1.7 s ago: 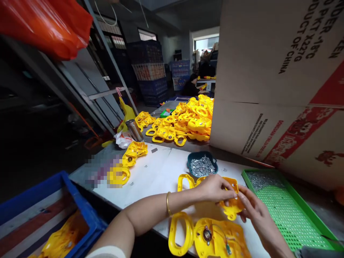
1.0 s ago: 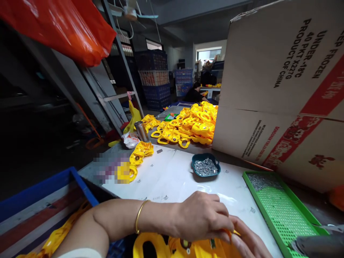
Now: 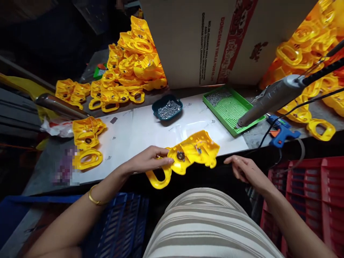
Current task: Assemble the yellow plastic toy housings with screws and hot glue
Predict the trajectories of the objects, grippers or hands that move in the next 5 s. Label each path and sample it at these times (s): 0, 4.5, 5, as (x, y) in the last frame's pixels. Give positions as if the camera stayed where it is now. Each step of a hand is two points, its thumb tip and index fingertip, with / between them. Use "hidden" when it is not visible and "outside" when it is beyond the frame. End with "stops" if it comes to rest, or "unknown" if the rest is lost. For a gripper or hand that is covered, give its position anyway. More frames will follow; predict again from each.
yellow toy housing with loop handle: (88, 142) (206, 139) (208, 139)
left hand: (175, 162)/(171, 168) (191, 153)/(183, 145) (185, 151)/(171, 138)
right hand: (231, 160)/(224, 165) (208, 155)/(208, 150) (218, 152)/(216, 147)

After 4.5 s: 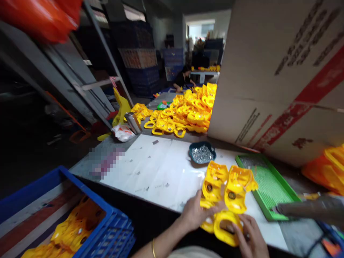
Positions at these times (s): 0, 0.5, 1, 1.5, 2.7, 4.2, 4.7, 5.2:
yellow toy housing with loop handle: (233, 201) (239, 201) (236, 203) (239, 203) (237, 204) (235, 206) stops
yellow toy housing with loop handle: (212, 192) (209, 186) (212, 185) stops
left hand: (218, 211)/(209, 195) (209, 203)/(198, 180) (232, 202)/(230, 189) (240, 198)/(241, 198) (231, 204)/(231, 189) (231, 208)/(232, 188) (231, 206)/(234, 189) (234, 203)/(229, 187)
right hand: (234, 225)/(234, 217) (247, 228)/(244, 218) (251, 221)/(246, 214) (252, 214)/(245, 208) (235, 206)/(234, 201) (236, 209)/(233, 208) (236, 209)/(233, 208) (252, 205)/(248, 198)

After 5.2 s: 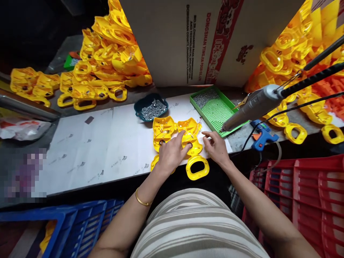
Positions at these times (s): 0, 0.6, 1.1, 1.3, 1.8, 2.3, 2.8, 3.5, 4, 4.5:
yellow toy housing with loop handle: (192, 145) (193, 145) (192, 144) (192, 144) (192, 144) (190, 145) (187, 145) (186, 150) (185, 147) (185, 145)
left hand: (189, 144)/(184, 132) (196, 130)/(195, 130) (190, 135)/(192, 133) (188, 132)/(190, 130) (193, 135)/(195, 136) (189, 132)/(191, 133) (184, 151)/(180, 149) (189, 163)/(187, 162) (187, 161)/(187, 161) (177, 156)/(175, 155)
right hand: (204, 137)/(201, 134) (202, 139)/(199, 134) (206, 128)/(203, 127) (205, 130)/(204, 130) (202, 136)/(200, 134) (202, 141)/(200, 140) (195, 151)/(193, 152) (192, 156)/(193, 158) unknown

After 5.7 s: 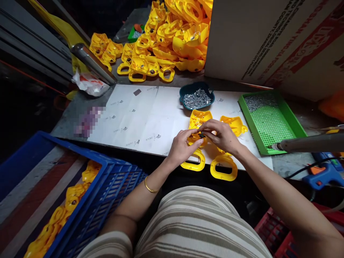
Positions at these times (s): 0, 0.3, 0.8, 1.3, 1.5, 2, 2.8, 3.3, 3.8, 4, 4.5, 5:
small round metal speaker with wires: (202, 134) (198, 131) (197, 132) (207, 128) (206, 129) (200, 137) (195, 140) (195, 140) (194, 141) (200, 143) stops
left hand: (200, 140)/(199, 132) (199, 133)/(197, 133) (200, 131)/(196, 133) (193, 137)/(187, 132) (193, 139)/(187, 138) (183, 128)/(184, 127) (194, 145)/(191, 126) (194, 143)/(191, 129) (193, 143)/(190, 129) (196, 143)/(191, 129) (188, 143)/(187, 140) (190, 139)/(188, 144)
right hand: (203, 132)/(198, 132) (204, 130)/(200, 125) (198, 135)/(196, 130) (209, 131)/(210, 128) (207, 133)/(208, 130) (200, 139)/(200, 136) (197, 141)/(197, 138) (200, 143)/(198, 138) (198, 143)/(197, 141) (206, 137)/(204, 135) (213, 132)/(211, 129) (212, 143)/(206, 140)

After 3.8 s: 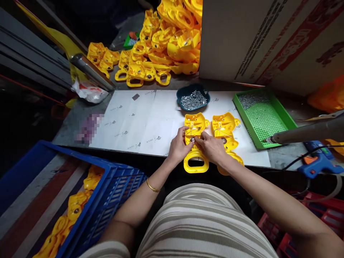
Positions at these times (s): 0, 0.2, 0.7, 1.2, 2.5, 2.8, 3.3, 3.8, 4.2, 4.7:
yellow toy housing with loop handle: (196, 141) (199, 140) (200, 142) (200, 142) (203, 147) (202, 142) (201, 142) (201, 140) (202, 141) (202, 144)
small round metal speaker with wires: (193, 140) (200, 142) stops
left hand: (193, 142)/(189, 129) (196, 142)/(190, 129) (188, 142)/(187, 139) (189, 138)/(188, 143) (197, 142)/(198, 139) (205, 164)/(194, 150) (202, 164)/(198, 155) (199, 160)/(198, 154) (199, 160)/(198, 155) (200, 160)/(196, 156)
right hand: (197, 142)/(197, 140) (204, 136)/(203, 133) (211, 129)/(209, 128) (210, 140)/(205, 138) (206, 138)/(206, 142) (210, 143)/(210, 143) (205, 147)/(205, 148) (204, 148)/(204, 148) (208, 158)/(202, 149) (210, 133)/(207, 129)

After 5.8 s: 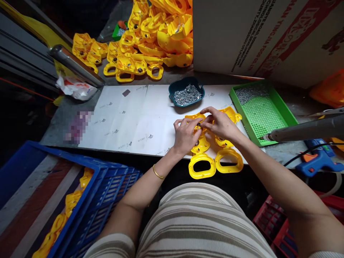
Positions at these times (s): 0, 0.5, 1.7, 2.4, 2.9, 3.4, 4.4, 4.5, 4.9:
yellow toy housing with loop handle: (199, 144) (195, 145) (191, 145) (191, 146) (191, 145) (188, 146) (189, 144) stops
grey electric screwdriver: (311, 129) (311, 129) (311, 129) (311, 129) (311, 129) (311, 129) outside outside outside
left hand: (200, 128)/(202, 120) (199, 129)/(202, 124) (194, 130)/(195, 127) stops
right hand: (202, 124)/(199, 115) (202, 126)/(199, 121) (200, 132)/(197, 128) stops

